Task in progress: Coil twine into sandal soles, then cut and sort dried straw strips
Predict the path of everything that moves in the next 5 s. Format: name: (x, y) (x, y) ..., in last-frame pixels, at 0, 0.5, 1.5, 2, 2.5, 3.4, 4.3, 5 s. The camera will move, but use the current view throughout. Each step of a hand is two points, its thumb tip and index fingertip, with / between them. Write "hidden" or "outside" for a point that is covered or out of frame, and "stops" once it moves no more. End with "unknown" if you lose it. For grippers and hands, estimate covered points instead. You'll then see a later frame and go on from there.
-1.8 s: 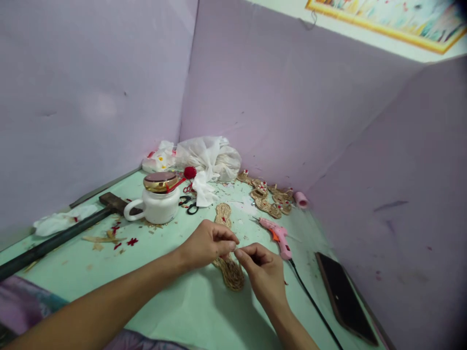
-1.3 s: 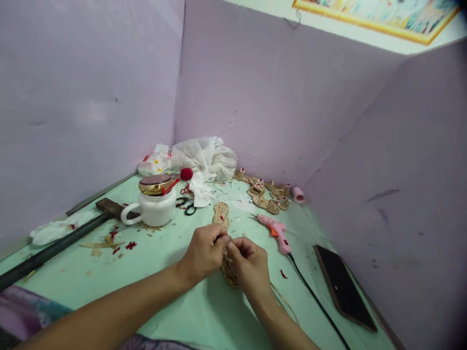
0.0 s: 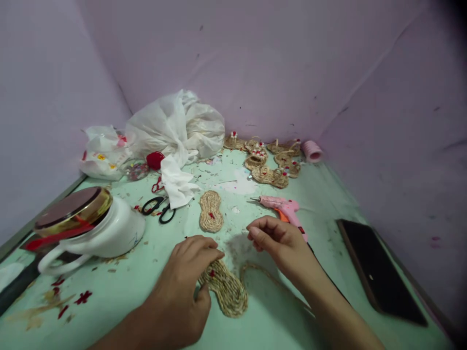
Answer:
coiled twine sole with loose tail: (225, 286) (223, 274) (223, 250) (229, 270) (223, 276) (228, 275) (229, 258) (196, 241)
braided straw twine strand: (266, 273) outside outside outside outside outside outside (222, 266)
left hand: (201, 285)/(224, 260) (208, 296)/(229, 269) (227, 269)/(227, 269) unknown
right hand: (248, 230)/(249, 236) (251, 260)/(251, 264) (246, 246)/(235, 237) (250, 285)/(228, 269) (230, 294)/(221, 287) (234, 293)/(230, 301) (240, 284)/(236, 267) (205, 204)/(222, 201)

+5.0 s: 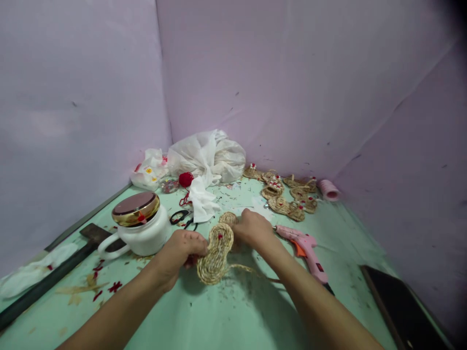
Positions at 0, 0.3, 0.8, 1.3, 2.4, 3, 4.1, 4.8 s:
coiled twine sole with loose tail: (216, 254) (214, 254) (243, 314) (269, 327) (270, 266) (272, 269) stops
finished coiled twine sole: (228, 222) (234, 217) (272, 279) hidden hidden hidden hidden hidden
braided straw twine strand: (247, 269) (244, 269) outside outside outside outside outside outside
left hand: (208, 250)/(206, 253) (208, 251)/(204, 255) (234, 293)/(247, 298) (272, 297)/(285, 305) (261, 274)/(250, 270) (266, 277)/(250, 280) (269, 273)/(256, 284) (275, 281)/(254, 286)
right hand: (226, 222)/(241, 222) (228, 219)/(232, 217) (274, 271)/(270, 268) (280, 295)/(263, 292) (284, 260)/(277, 250) (284, 266)/(280, 258) (287, 275)/(279, 258) (281, 275)/(276, 264)

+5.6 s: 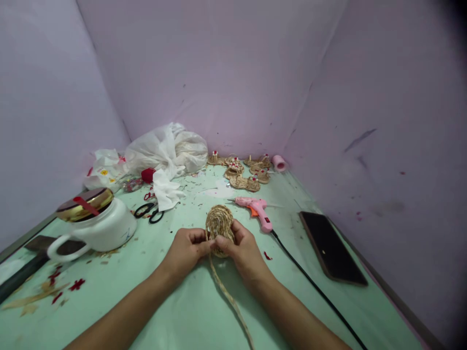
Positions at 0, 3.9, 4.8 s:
coiled twine sole with loose tail: (220, 229) (204, 224) (189, 215)
pink hot glue gun: (257, 209) (265, 182) (266, 186)
braided straw twine strand: (228, 297) hidden (208, 267)
left hand: (220, 243)/(210, 251) (211, 232)/(202, 246) (201, 221)/(195, 230)
right hand: (216, 239)/(217, 223) (264, 188)/(269, 187) (219, 216)/(219, 213)

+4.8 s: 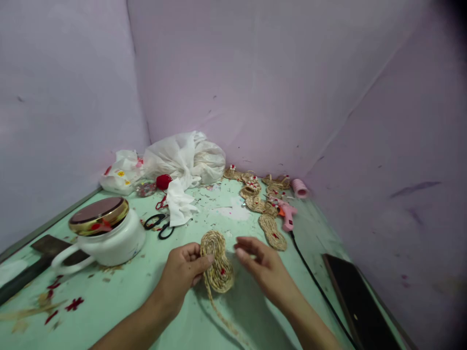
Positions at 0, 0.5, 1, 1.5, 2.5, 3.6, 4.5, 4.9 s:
coiled twine sole with loose tail: (217, 262) (255, 244) (252, 258) (237, 236) stops
braided straw twine strand: (225, 323) (241, 322) (187, 306) (189, 312) outside (217, 333) (218, 328) (222, 299)
left hand: (219, 257)/(210, 263) (232, 271)/(226, 272) (213, 270)/(212, 273) (207, 267)/(211, 264) (217, 315)/(232, 316) (229, 293)/(232, 296) (220, 292)/(225, 303) (220, 298)/(218, 309)
right hand: (238, 251)/(236, 242) (247, 248)/(250, 242) (244, 261)/(246, 257) (253, 250)/(260, 227) (228, 339)/(231, 337) (224, 286)/(232, 302) (225, 291)/(226, 306) (225, 287)/(225, 308)

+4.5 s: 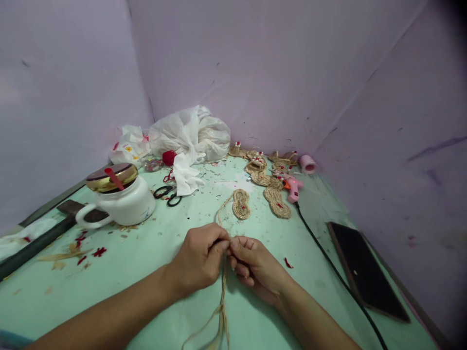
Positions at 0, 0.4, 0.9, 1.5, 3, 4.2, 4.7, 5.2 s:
braided straw twine strand: (223, 267) (227, 247) (228, 223) (228, 252) (238, 238) (231, 235) (231, 229) (232, 231)
left hand: (225, 241)/(230, 250) (224, 246)/(223, 254) (232, 237)/(231, 258) (202, 207)/(196, 225) (236, 247)/(233, 249) (235, 236)/(229, 240) (229, 235)/(224, 239) (229, 239)/(227, 243)
right hand: (229, 238)/(230, 253) (229, 236)/(230, 256) (234, 243)/(231, 260) (279, 227)/(289, 242) (236, 243)/(235, 241) (232, 233)/(236, 238) (230, 235)/(234, 242) (235, 237)/(230, 235)

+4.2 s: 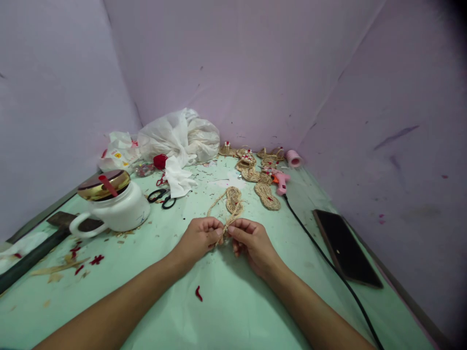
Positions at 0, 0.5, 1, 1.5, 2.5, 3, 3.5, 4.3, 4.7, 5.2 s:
left hand: (229, 230)/(224, 235) (224, 230)/(220, 235) (224, 234)/(222, 238) (224, 238)/(227, 243) (224, 229)/(218, 234) (223, 235)/(216, 239) (223, 231)/(225, 234) (220, 234)/(224, 240) (219, 234)/(222, 246) (212, 241)/(217, 243)
right hand: (226, 228)/(230, 233) (224, 230)/(229, 236) (230, 232)/(225, 230) (231, 234)/(227, 238) (227, 233)/(222, 232) (227, 235)/(222, 235) (230, 233)/(228, 235) (230, 236)/(227, 237) (230, 234)/(227, 236) (231, 240)/(226, 244)

